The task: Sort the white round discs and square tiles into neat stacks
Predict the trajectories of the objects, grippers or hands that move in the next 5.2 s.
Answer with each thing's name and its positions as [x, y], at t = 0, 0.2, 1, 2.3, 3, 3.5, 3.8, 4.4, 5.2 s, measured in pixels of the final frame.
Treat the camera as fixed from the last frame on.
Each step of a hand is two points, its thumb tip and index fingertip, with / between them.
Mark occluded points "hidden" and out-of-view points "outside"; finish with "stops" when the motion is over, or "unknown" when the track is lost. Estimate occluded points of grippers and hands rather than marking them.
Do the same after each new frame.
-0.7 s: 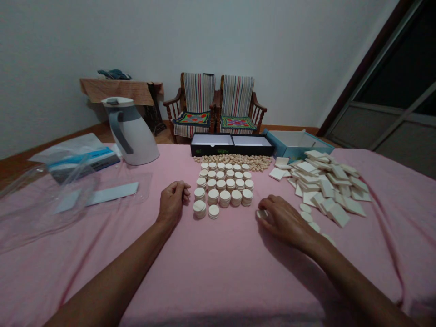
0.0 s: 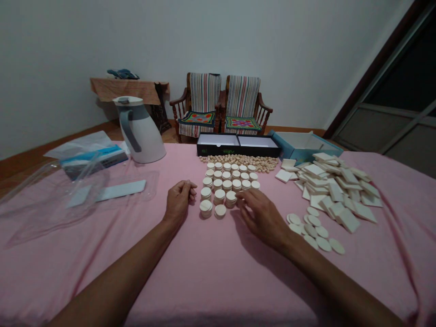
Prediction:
white round disc: [294, 219] [284, 217] [247, 209] [220, 208] [220, 208] hidden hidden hidden hidden
white round disc: hidden hidden hidden [289, 216] [265, 218] [221, 206] [221, 206] [221, 206] hidden
white round disc: [295, 229] [295, 229] [295, 229] [295, 229] [295, 229] [295, 229] [293, 228] [291, 226] [221, 204]
right hand: [244, 207]/[236, 202] [278, 208]/[272, 203] [252, 215]/[248, 209] [289, 215]/[286, 216] [270, 220]/[266, 218] [225, 213]/[224, 209] [259, 210]/[256, 208] [294, 228]/[286, 227] [232, 206]/[226, 198]

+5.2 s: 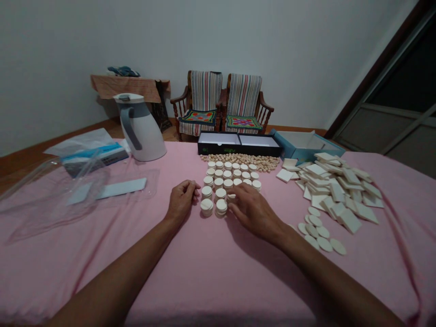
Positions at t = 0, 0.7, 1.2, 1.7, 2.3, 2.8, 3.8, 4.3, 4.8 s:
white round disc: hidden hidden [289, 212] [282, 211] [225, 203] [222, 202] stops
white round disc: hidden [282, 225] [282, 225] [282, 225] [282, 225] [282, 225] [236, 215] [232, 214] [232, 214]
right hand: [234, 205]/[227, 197] [330, 242]/[326, 219] [302, 227]/[296, 210] [291, 216]/[276, 211] [227, 209]/[226, 201] [270, 200]/[266, 196] [239, 221]/[234, 212] [274, 211]/[270, 206] [282, 215]/[277, 213]

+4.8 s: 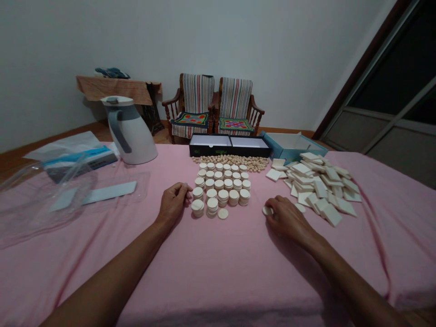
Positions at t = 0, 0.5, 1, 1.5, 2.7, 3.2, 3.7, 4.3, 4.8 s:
white round disc: [267, 211] [223, 212] [223, 213] [223, 213] [223, 213] [223, 213] [223, 213] hidden hidden
white round disc: [279, 219] [279, 219] [279, 219] [279, 219] [253, 216] [244, 217] [231, 216] [223, 211] [223, 211]
right hand: [270, 213]/[266, 211] [228, 218]/[220, 211] [281, 208]/[275, 204] [284, 203]/[283, 206] [259, 219]/[253, 215] [253, 223]/[248, 218] [232, 220]/[233, 212] [268, 206]/[266, 204] [272, 211]/[271, 213]

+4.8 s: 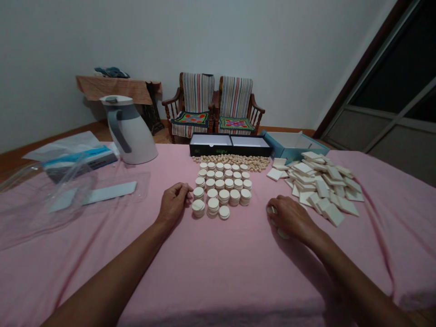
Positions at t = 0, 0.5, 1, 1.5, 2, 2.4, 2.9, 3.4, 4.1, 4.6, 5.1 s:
white round disc: [271, 210] [230, 210] [226, 209] [226, 209] hidden hidden hidden hidden hidden hidden hidden
white round disc: [278, 207] [278, 207] [279, 206] [279, 205] [230, 208] [226, 209] stops
right hand: [273, 211]/[272, 213] [232, 216]/[228, 209] [279, 205]/[275, 201] [283, 208]/[282, 206] [234, 215]/[234, 211] [231, 215]/[231, 210] [223, 215]/[226, 210] [225, 215]/[226, 210] [231, 219]/[228, 213] [260, 216]/[256, 211] [269, 220]/[267, 223]

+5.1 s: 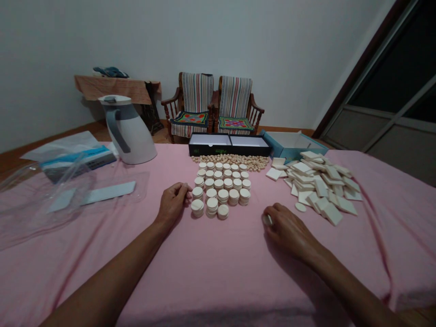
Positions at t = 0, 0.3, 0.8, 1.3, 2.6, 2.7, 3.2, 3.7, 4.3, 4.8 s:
white round disc: [268, 219] [230, 210] [223, 209] [223, 209] hidden hidden hidden hidden hidden hidden
white round disc: [283, 232] [283, 232] [276, 228] [270, 223] [224, 206] [224, 206] hidden hidden hidden hidden
white round disc: [290, 219] [290, 219] hidden hidden [283, 215] [270, 212] [225, 207] stops
white round disc: [300, 207] [300, 207] [300, 207] [300, 207] [300, 207] [300, 207] [300, 207] [298, 208] [290, 208] [231, 195]
right hand: [268, 220]/[266, 222] [232, 216]/[228, 209] [269, 219]/[263, 215] [275, 227]/[269, 224] [287, 219]/[282, 216] [272, 217]/[270, 213] [239, 208]/[234, 201] [297, 207]/[298, 214] [290, 209]/[287, 210] [234, 200]/[230, 194]

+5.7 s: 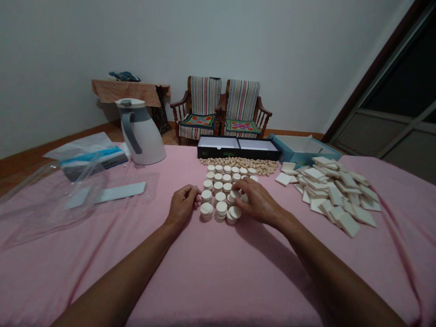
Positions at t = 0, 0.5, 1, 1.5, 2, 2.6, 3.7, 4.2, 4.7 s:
white round disc: [236, 194] [225, 171] [243, 202] [235, 209] stops
left hand: [199, 187]/[202, 195] [198, 187]/[201, 195] [199, 187]/[202, 194] [199, 187]/[201, 195] [200, 187]/[202, 195] [201, 187]/[202, 195] [195, 184]/[197, 189] [188, 180]/[190, 186] [184, 174]/[188, 180]
right hand: [238, 199]/[233, 193] [230, 175]/[226, 171] [248, 207]/[241, 201] [249, 212]/[241, 208] [246, 217]/[237, 211] [230, 219]/[238, 212] [270, 203]/[273, 205] [276, 204]/[275, 207] [278, 209]/[276, 211]

